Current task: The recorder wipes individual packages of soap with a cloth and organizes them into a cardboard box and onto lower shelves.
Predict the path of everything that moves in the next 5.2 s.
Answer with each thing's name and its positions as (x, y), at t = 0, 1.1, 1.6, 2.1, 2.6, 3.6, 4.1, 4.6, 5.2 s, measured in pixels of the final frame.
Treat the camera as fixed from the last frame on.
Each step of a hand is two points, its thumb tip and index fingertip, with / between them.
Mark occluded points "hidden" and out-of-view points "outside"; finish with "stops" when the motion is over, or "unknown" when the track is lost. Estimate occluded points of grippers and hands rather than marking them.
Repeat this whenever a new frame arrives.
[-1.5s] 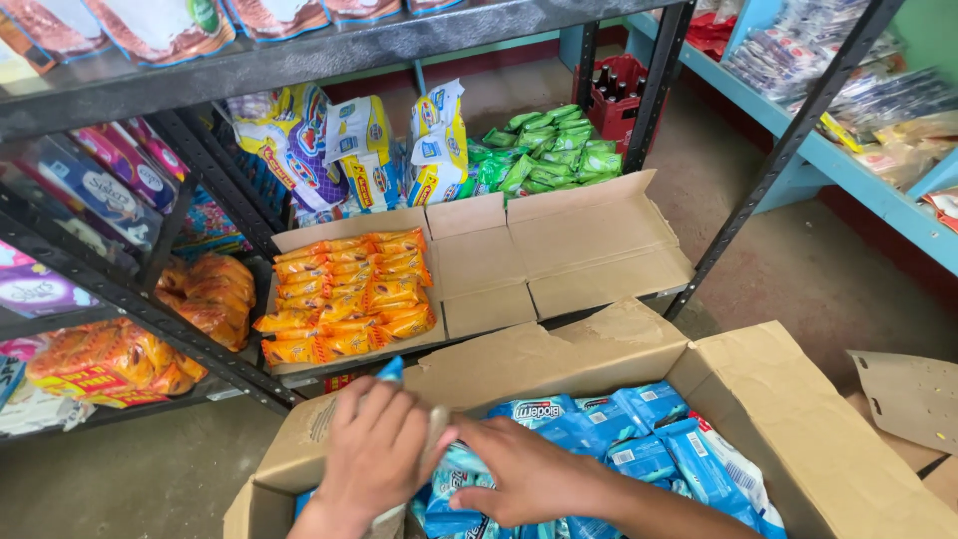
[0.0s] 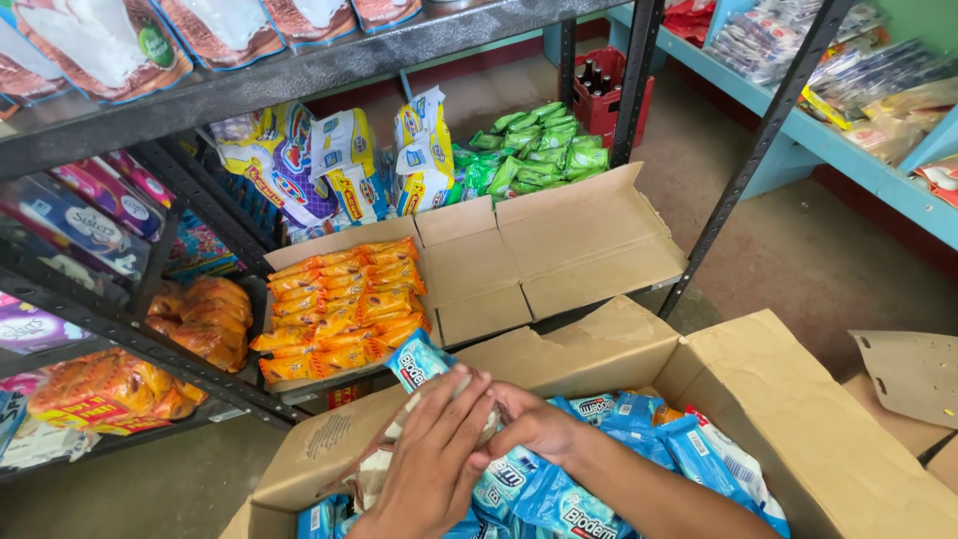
strip of blue Bioderm soap packs: (501, 472) (498, 467) (493, 469) (486, 457) (481, 460) (469, 473) (442, 468) (473, 435) (481, 434)
brown and white striped cloth: (383, 457) (364, 479) (356, 478) (404, 505) (396, 495) (391, 487) (357, 484) (396, 506) (368, 477)
left hand: (488, 450)/(491, 393) (470, 443)/(478, 386) (459, 429)/(471, 384) (424, 394)/(433, 353) (396, 377)/(417, 347) (413, 410)/(400, 416) (365, 373)/(356, 407) (432, 408)/(435, 394) (464, 422)/(464, 421)
right hand: (494, 455)/(454, 406) (502, 465)/(449, 404) (504, 464)/(448, 398) (508, 466)/(441, 397) (496, 475)/(436, 399) (505, 502)/(422, 433) (483, 508)/(438, 461) (490, 465)/(446, 387) (496, 462)/(445, 387)

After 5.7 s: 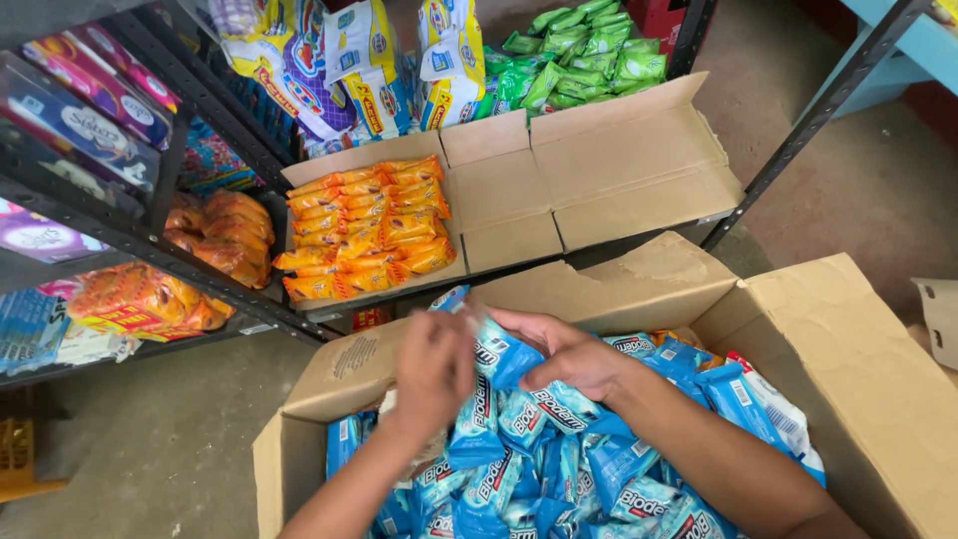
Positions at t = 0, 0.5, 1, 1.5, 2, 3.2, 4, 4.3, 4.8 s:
strip of blue Bioderm soap packs: (506, 359) (506, 360) (522, 363) (502, 375) (519, 342) (500, 400) (505, 381) (499, 380) (502, 370)
brown and white striped cloth: (419, 442) (420, 447) (395, 406) (428, 443) (396, 407) (401, 412) (432, 429) (440, 430) (434, 423)
left hand: (473, 343)/(471, 340) (473, 341)/(483, 334) (517, 355)/(514, 350) (475, 335)/(476, 331) (503, 353)/(505, 342) (431, 332)/(431, 329) (499, 347)/(493, 332) (452, 313)/(462, 305) (449, 308)/(467, 309)
right hand: (534, 391)/(474, 313) (527, 392)/(473, 310) (528, 398)/(481, 310) (528, 403)/(473, 314) (542, 384)/(482, 304) (558, 457)/(500, 383) (509, 418)/(471, 333) (508, 418)/(466, 349) (520, 412)/(473, 333)

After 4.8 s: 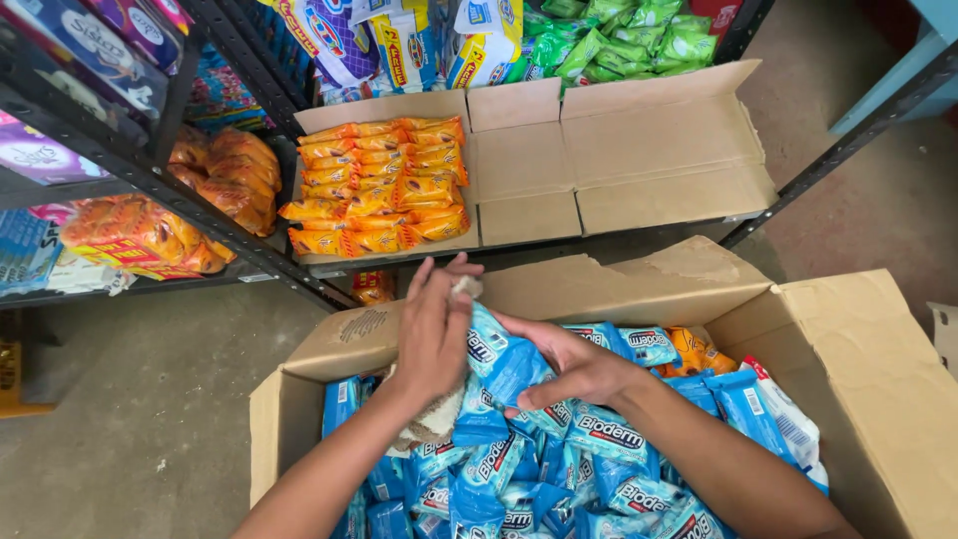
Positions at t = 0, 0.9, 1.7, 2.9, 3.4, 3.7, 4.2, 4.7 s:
strip of blue Bioderm soap packs: (509, 364) (516, 358) (518, 359) (488, 383) (515, 401) (492, 395) (483, 387) (483, 382)
brown and white striped cloth: (434, 412) (425, 400) (425, 421) (398, 374) (387, 387) (416, 428) (410, 410) (413, 412)
left hand: (464, 294)/(481, 296) (467, 285)/(491, 283) (461, 305)/(490, 292) (391, 249)/(409, 270) (513, 345)/(502, 339) (462, 306)/(461, 321) (440, 280)/(430, 309) (453, 288)/(451, 314)
right hand: (524, 410)/(482, 321) (552, 408)/(488, 311) (561, 405)/(499, 313) (537, 444)/(465, 353) (521, 424)/(489, 365) (503, 437)/(462, 349) (503, 440)/(455, 337) (493, 427)/(449, 346)

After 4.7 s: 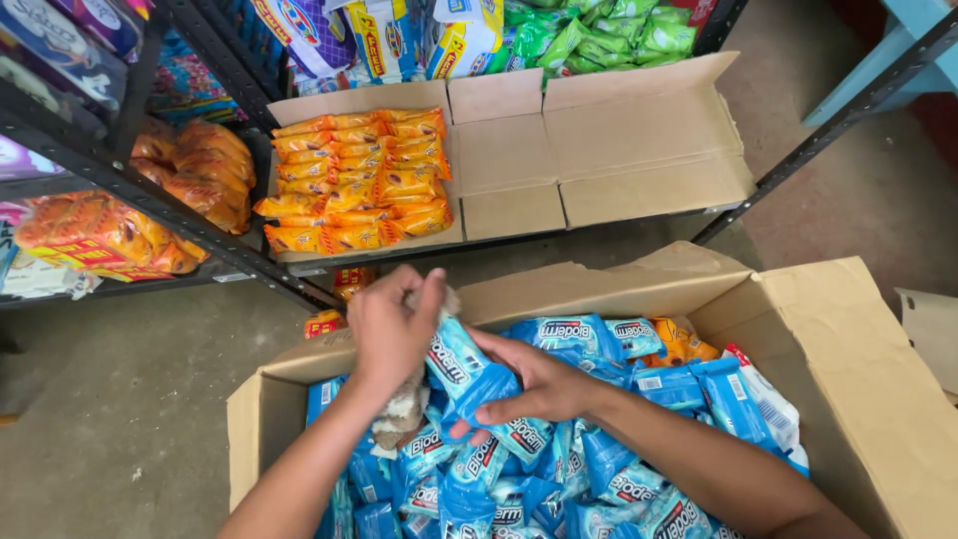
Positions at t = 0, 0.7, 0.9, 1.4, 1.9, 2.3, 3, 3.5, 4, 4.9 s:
strip of blue Bioderm soap packs: (472, 377) (495, 381) (526, 422) (489, 388) (513, 387) (495, 376) (493, 373) (494, 379) (494, 390) (525, 367)
brown and white striped cloth: (400, 407) (377, 384) (412, 349) (429, 398) (392, 362) (431, 386) (422, 410) (403, 418) (414, 414) (396, 403)
left hand: (441, 282)/(439, 308) (491, 326)/(485, 345) (526, 398)/(532, 370) (478, 296)/(461, 329) (502, 369)/(492, 351) (414, 284)/(431, 331) (453, 299)/(436, 349) (467, 330)/(444, 363) (480, 316)/(466, 336) (470, 385)/(450, 330)
right hand: (481, 422)/(437, 341) (491, 413)/(456, 354) (511, 389)/(473, 337) (501, 421)/(459, 367) (511, 409)/(478, 371) (506, 417)/(455, 349) (508, 417)/(458, 333) (515, 420)/(462, 333) (507, 427)/(452, 358) (642, 351)/(486, 306)

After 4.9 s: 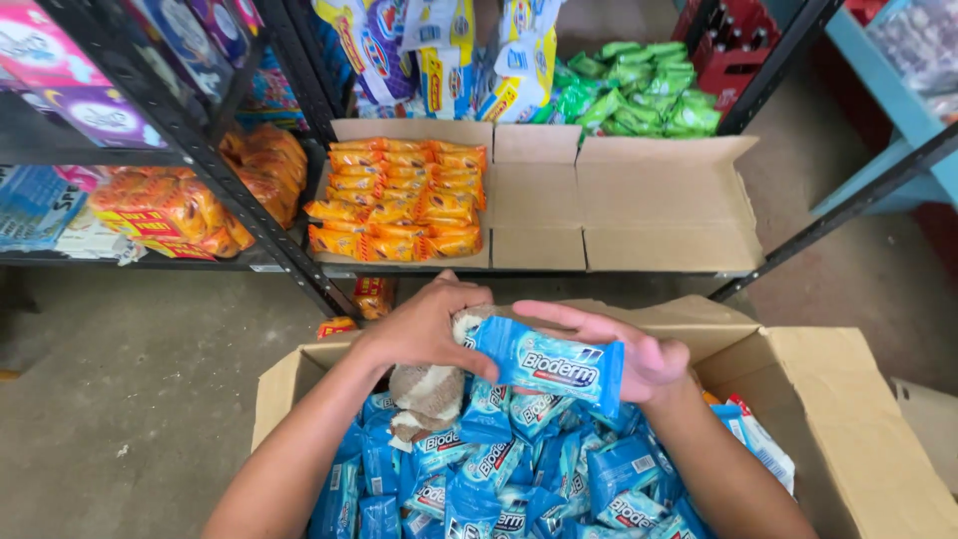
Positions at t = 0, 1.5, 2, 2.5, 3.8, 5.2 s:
strip of blue Bioderm soap packs: (551, 364) hidden (543, 345) (541, 325) (526, 338) (545, 384)
brown and white striped cloth: (428, 386) outside (450, 384) (308, 338) (347, 354) (459, 307)
left hand: (497, 378)/(482, 330) outside/(932, 356) (411, 269)/(400, 296) (194, 270)/(186, 272) (320, 335)/(315, 325) (549, 342)/(560, 304)

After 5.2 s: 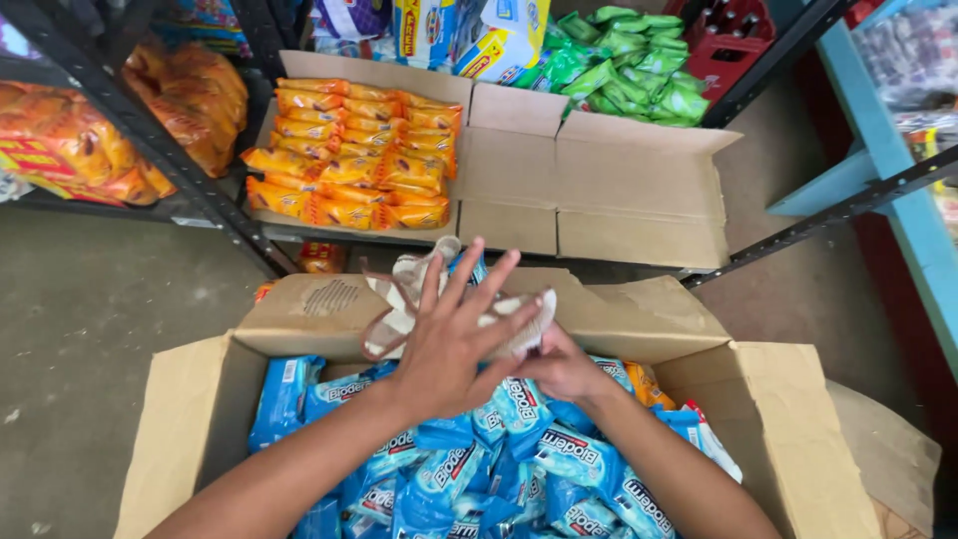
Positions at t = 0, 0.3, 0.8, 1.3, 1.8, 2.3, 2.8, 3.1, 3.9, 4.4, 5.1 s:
strip of blue Bioderm soap packs: (509, 382) (498, 339) (483, 357) (508, 326) (505, 383) (486, 334) (488, 340) (499, 352) (467, 336) (464, 344) (465, 347)
brown and white striped cloth: (427, 299) (448, 285) (443, 263) (428, 265) (463, 306) (421, 256) (397, 243) (371, 308) (398, 264) (406, 265) (397, 257)
left hand: (524, 349)/(541, 307) (496, 286)/(509, 249) (468, 274)/(464, 251) (450, 270)/(468, 229) (484, 347)/(506, 298) (453, 263)/(440, 235) (421, 230)/(392, 212) (484, 314)/(488, 283) (415, 271)/(436, 231) (429, 244)/(429, 236) (414, 235)/(425, 239)
right hand: (511, 376)/(500, 320) (504, 373)/(489, 300) (491, 375)/(473, 304) (535, 348)/(503, 301) (504, 395)/(458, 373) (485, 393)/(466, 292) (495, 367)/(442, 292) (492, 348)/(467, 307) (481, 383)/(438, 309) (494, 398)/(431, 307) (492, 395)/(431, 303)

